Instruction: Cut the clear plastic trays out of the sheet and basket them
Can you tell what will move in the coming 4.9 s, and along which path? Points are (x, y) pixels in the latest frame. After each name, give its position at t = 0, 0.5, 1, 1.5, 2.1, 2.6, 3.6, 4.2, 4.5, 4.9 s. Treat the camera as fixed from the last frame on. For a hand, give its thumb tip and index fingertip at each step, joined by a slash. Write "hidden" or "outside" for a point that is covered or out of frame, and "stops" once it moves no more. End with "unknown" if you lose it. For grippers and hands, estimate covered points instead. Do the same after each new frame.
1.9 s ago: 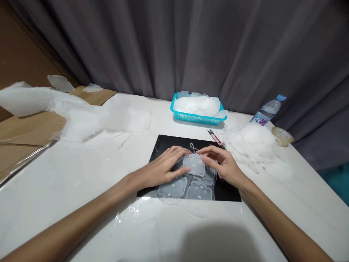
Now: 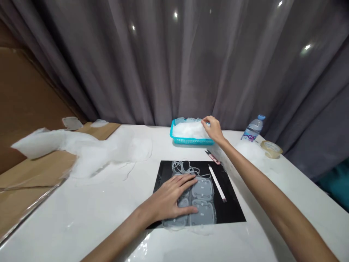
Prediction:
clear plastic tray: (202, 188) (202, 188) (202, 188) (202, 188) (202, 188) (202, 188) (208, 172) (199, 180) (197, 183) (197, 187)
clear plastic sheet of trays: (191, 203) (191, 203) (191, 203) (191, 203) (191, 203) (191, 203) (197, 196) (195, 200) (195, 200) (196, 203)
white craft knife: (217, 183) (223, 184) (227, 181) (236, 184) (230, 192) (227, 196) (235, 179) (243, 179) (231, 185) hidden
left hand: (198, 213)/(199, 179) (201, 203)/(197, 174) (203, 199)/(199, 180) (204, 199)/(202, 184) (204, 199)/(201, 184) (204, 199)/(201, 184) (204, 199)/(199, 168) (205, 180)/(201, 181) (201, 176)/(196, 177) (203, 179)/(201, 181)
right hand: (204, 119)/(204, 123) (219, 179)/(215, 169) (226, 179)/(219, 153) (221, 179)/(221, 179) (211, 192)/(210, 192) (209, 195)/(207, 195) (218, 166)/(213, 168) (217, 173)/(210, 168) (223, 173)/(214, 171) (206, 183)/(200, 180)

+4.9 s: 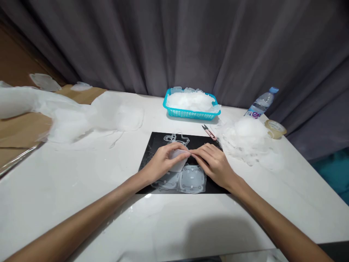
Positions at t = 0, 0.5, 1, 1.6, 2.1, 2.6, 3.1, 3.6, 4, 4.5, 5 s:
clear plastic tray: (179, 160) (170, 149) (178, 156) (185, 158) (186, 162) (183, 164) (186, 99) hidden hidden hidden hidden
clear plastic sheet of trays: (181, 176) (180, 170) (179, 174) (180, 177) (180, 177) (180, 177) (177, 171) (172, 173) (173, 173) (177, 176) (178, 177)
white craft knife: hidden hidden hidden hidden hidden hidden (212, 164) (210, 166) (212, 166) (172, 171) (173, 168)
left hand: (191, 153)/(189, 155) (177, 139)/(173, 143) (184, 148)/(181, 149) (186, 156)/(184, 155) (187, 155)/(183, 153) (186, 156)/(187, 152) (173, 172)/(176, 151) (174, 178)/(172, 154) (168, 173)/(172, 151) (173, 177)/(174, 153) (173, 177)/(174, 152)
right hand: (194, 157)/(188, 154) (200, 151)/(198, 155) (196, 155)/(194, 150) (196, 154)/(194, 156) (195, 163)/(186, 156) (193, 165)/(190, 165) (193, 93)/(194, 100) (206, 157)/(205, 149) (213, 161)/(200, 147) (191, 161)/(186, 156) (191, 160)/(185, 160)

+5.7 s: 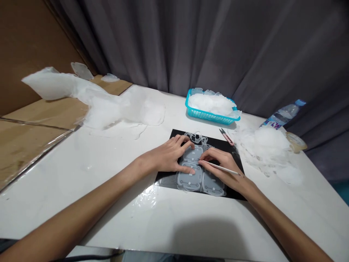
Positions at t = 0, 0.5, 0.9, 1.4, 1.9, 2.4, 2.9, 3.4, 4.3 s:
clear plastic tray: (193, 154) (193, 154) (193, 154) (193, 154) (196, 149) (211, 138) (201, 152) (197, 153) (191, 162)
clear plastic sheet of trays: (201, 175) (200, 177) (200, 176) (201, 177) (201, 172) (205, 165) (210, 176) stops
white craft knife: (220, 168) (215, 172) (213, 176) (213, 180) (221, 179) (239, 152) (243, 164) (233, 160) (230, 146)
left hand: (196, 174)/(194, 149) (196, 173)/(194, 150) (196, 174)/(194, 149) (195, 175)/(194, 149) (200, 158)/(182, 160) (196, 168)/(181, 165) (206, 162)/(205, 146) (205, 158)/(204, 159) (208, 156)/(204, 157)
right hand: (201, 163)/(201, 164) (198, 168)/(197, 170) (199, 168)/(195, 170) (197, 168)/(192, 167) (202, 160)/(195, 153) (221, 141)/(216, 143) (213, 157)/(206, 155) (228, 147)/(221, 142) (208, 159)/(199, 157)

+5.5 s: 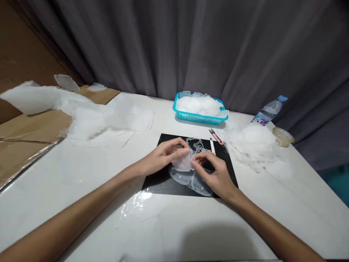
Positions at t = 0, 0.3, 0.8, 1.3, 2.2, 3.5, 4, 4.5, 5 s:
clear plastic tray: (184, 161) (187, 162) (189, 164) (191, 165) (189, 169) (190, 161) (192, 162) (194, 164) (192, 162)
left hand: (190, 151)/(188, 154) (190, 154)/(189, 154) (190, 157)/(188, 156) (190, 159)/(188, 157) (194, 164)/(190, 163) (192, 158)/(188, 158) (195, 163)/(191, 160) (195, 160)/(191, 161) (194, 157)/(189, 160)
right hand: (194, 164)/(194, 163) (197, 163)/(195, 161) (199, 160)/(195, 160) (199, 160)/(196, 160) (198, 162)/(194, 162) (199, 161)/(199, 156) (201, 159)/(200, 157) (202, 157)/(200, 158) (201, 158)/(198, 165)

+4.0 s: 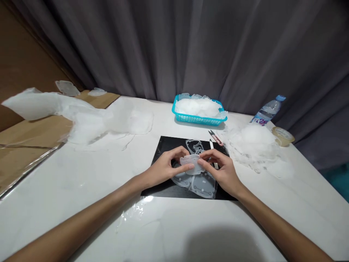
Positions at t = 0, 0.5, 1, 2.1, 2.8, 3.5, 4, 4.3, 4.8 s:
left hand: (195, 165)/(190, 162) (194, 162)/(191, 163) (193, 159)/(188, 162) (192, 159)/(189, 161) (192, 158)/(188, 160) (193, 160)/(190, 162) stops
right hand: (200, 161)/(199, 159) (202, 159)/(200, 160) (200, 160)/(198, 167) (199, 161)/(198, 166) (199, 161)/(198, 152) (198, 162)/(196, 154) (197, 163)/(196, 160) (197, 162)/(196, 162) (199, 160)/(198, 163)

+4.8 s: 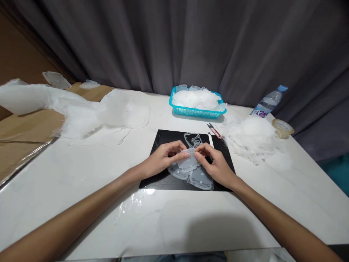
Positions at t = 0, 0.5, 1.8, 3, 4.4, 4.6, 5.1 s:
clear plastic tray: (188, 160) (187, 160) (185, 157) (185, 155) (195, 141) (204, 105) (206, 101)
clear plastic sheet of trays: (190, 175) (190, 175) (190, 175) (190, 175) (191, 170) (186, 166) (181, 163)
left hand: (190, 154)/(186, 157) (190, 154)/(186, 158) (187, 149)/(186, 153) (189, 155)/(191, 149) (190, 173)/(190, 154) (186, 171)/(183, 158) (184, 174)/(181, 152)
right hand: (196, 154)/(195, 156) (196, 154)/(196, 157) (199, 156)/(192, 156) (198, 161)/(193, 159) (205, 136)/(203, 139) (210, 102)/(210, 110) (210, 102)/(211, 99)

